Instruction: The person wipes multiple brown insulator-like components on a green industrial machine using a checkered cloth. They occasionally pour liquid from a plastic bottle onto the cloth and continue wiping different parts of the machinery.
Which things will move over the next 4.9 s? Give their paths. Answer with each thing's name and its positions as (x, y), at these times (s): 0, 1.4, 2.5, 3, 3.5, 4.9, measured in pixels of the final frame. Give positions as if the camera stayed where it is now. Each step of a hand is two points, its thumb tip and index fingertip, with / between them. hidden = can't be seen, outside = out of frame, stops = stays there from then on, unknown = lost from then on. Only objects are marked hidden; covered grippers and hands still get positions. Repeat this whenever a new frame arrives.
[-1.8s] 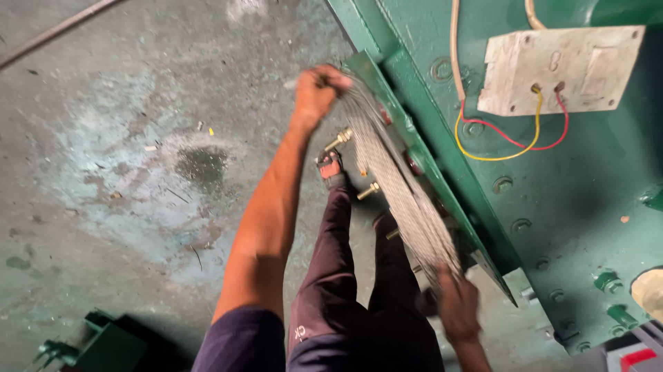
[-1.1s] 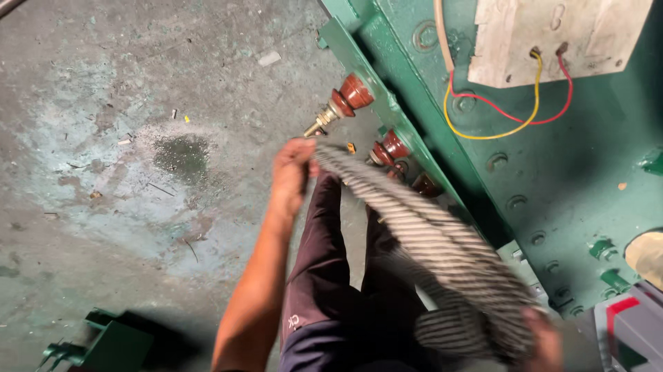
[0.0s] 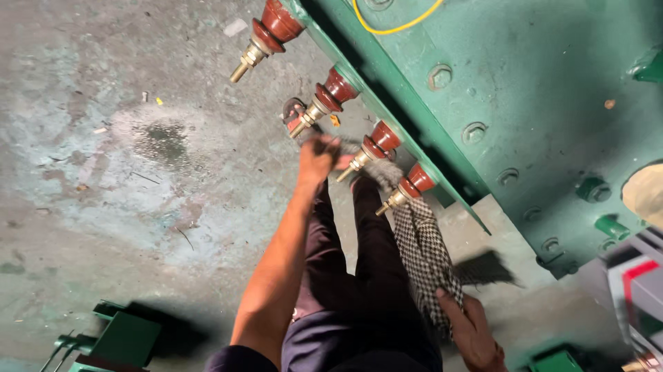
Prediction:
black-and-white checkered cloth: (423, 243) (338, 145) (381, 181) (416, 228) (352, 195) (356, 157)
left hand: (332, 143)/(331, 144) (350, 172)/(347, 170) (368, 139)/(361, 140) (311, 140)/(310, 137) (338, 174)/(349, 157) (337, 133)/(340, 123)
right hand: (452, 295)/(446, 292) (362, 160)/(362, 142) (405, 202)/(401, 200) (475, 276)/(472, 263) (361, 193)/(366, 183) (356, 189)/(362, 194)

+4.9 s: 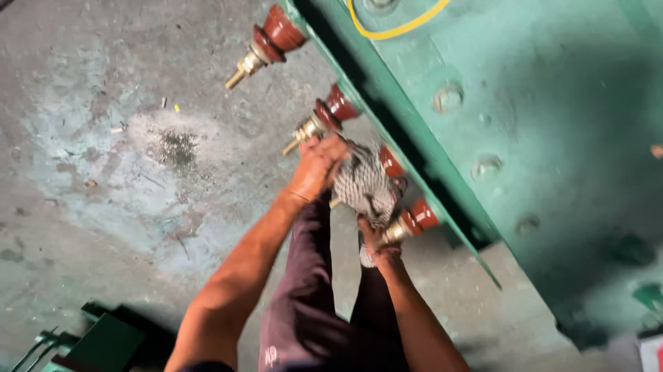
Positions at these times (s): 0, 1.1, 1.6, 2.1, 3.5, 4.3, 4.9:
black-and-white checkered cloth: (365, 184) (491, 354) (525, 346) outside outside outside outside
left hand: (345, 157)/(350, 147) (442, 304)/(446, 295) (505, 303)/(510, 294) outside unknown
right hand: (362, 218)/(368, 223) outside outside outside outside outside unknown

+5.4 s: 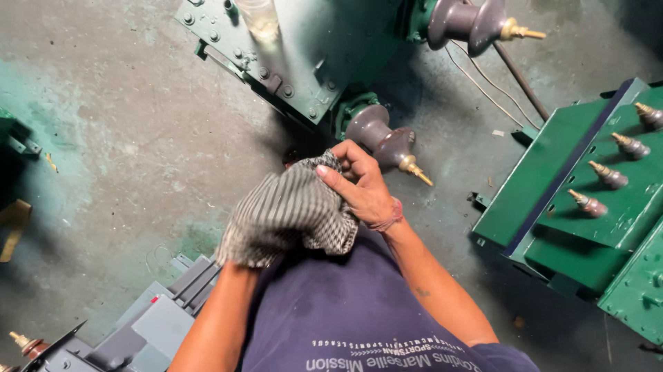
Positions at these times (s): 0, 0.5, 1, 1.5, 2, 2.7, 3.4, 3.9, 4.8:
black-and-white checkered cloth: (290, 212) (254, 163) (213, 174) (359, 221) (349, 218) (345, 219) (351, 228) (469, 232) (448, 123)
left hand: (294, 205)/(297, 185) (261, 163)/(261, 145) (225, 172)/(231, 152) (385, 183)/(403, 172) (402, 181)/(417, 169) (368, 166)/(393, 148) (396, 211)/(402, 206) (480, 161)/(482, 156) (465, 77)/(473, 71)
right hand: (325, 173)/(328, 167) (294, 69)/(323, 34) (258, 104)/(291, 72) (334, 256)/(334, 244) (346, 236)/(343, 225) (348, 261)/(345, 250) (359, 257)/(364, 244) (491, 270)/(475, 261) (465, 133)/(466, 145)

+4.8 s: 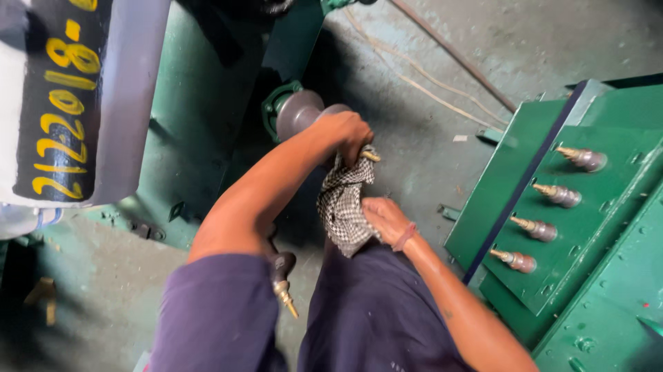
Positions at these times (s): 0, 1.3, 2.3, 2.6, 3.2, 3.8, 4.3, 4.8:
black-and-white checkered cloth: (345, 205) (363, 205) (447, 90) (418, 84) (418, 92) (469, 81) (380, 53) (385, 50)
left hand: (355, 151)/(364, 140) (368, 151)/(373, 142) outside (403, 28)/(405, 24) (414, 44)/(415, 32) outside (372, 57)/(390, 43) (375, 39)/(386, 34)
right hand: (363, 212)/(370, 220) (383, 220)/(393, 223) (469, 124)/(453, 135) (446, 91)/(450, 98) (448, 100)/(453, 105) (489, 148)/(482, 146) (405, 86)/(409, 100) (407, 86)/(412, 97)

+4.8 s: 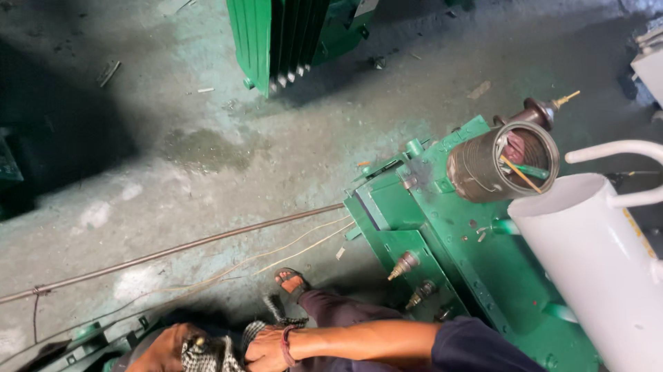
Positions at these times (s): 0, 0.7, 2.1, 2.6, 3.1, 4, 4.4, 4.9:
black-and-white checkered cloth: (212, 353) outside (279, 309) outside outside outside outside outside
left hand: (198, 344)/(202, 326) outside outside outside outside outside outside outside
right hand: (252, 370)/(265, 361) (298, 361)/(312, 351) (288, 266)/(272, 268) outside outside outside outside outside

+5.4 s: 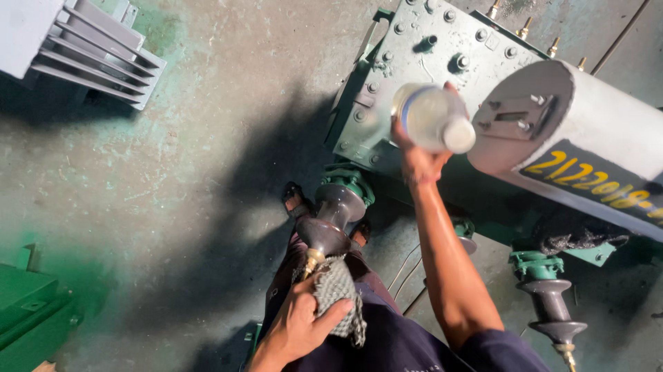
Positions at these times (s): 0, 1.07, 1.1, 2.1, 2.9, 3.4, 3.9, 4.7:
black-and-white checkered cloth: (338, 298) outside outside (362, 198) (417, 254) (372, 329) (347, 345) (267, 344)
clear plastic bottle with blue label: (428, 117) outside outside (520, 335) (522, 343) (452, 364) outside outside
white bottle cap: (459, 135) outside outside hidden (419, 142) stops
left hand: (346, 308)/(339, 298) outside outside (414, 161)/(416, 145) (387, 250)/(393, 238) (341, 333)/(356, 307) (341, 368)/(341, 341) (246, 367)/(265, 340)
right hand: (392, 119)/(447, 94) (436, 367)/(438, 313) (433, 364)/(437, 312) (460, 328)/(491, 298) (464, 327)/(490, 290) (430, 343)/(449, 294) outside/(403, 327) (331, 369)/(339, 314)

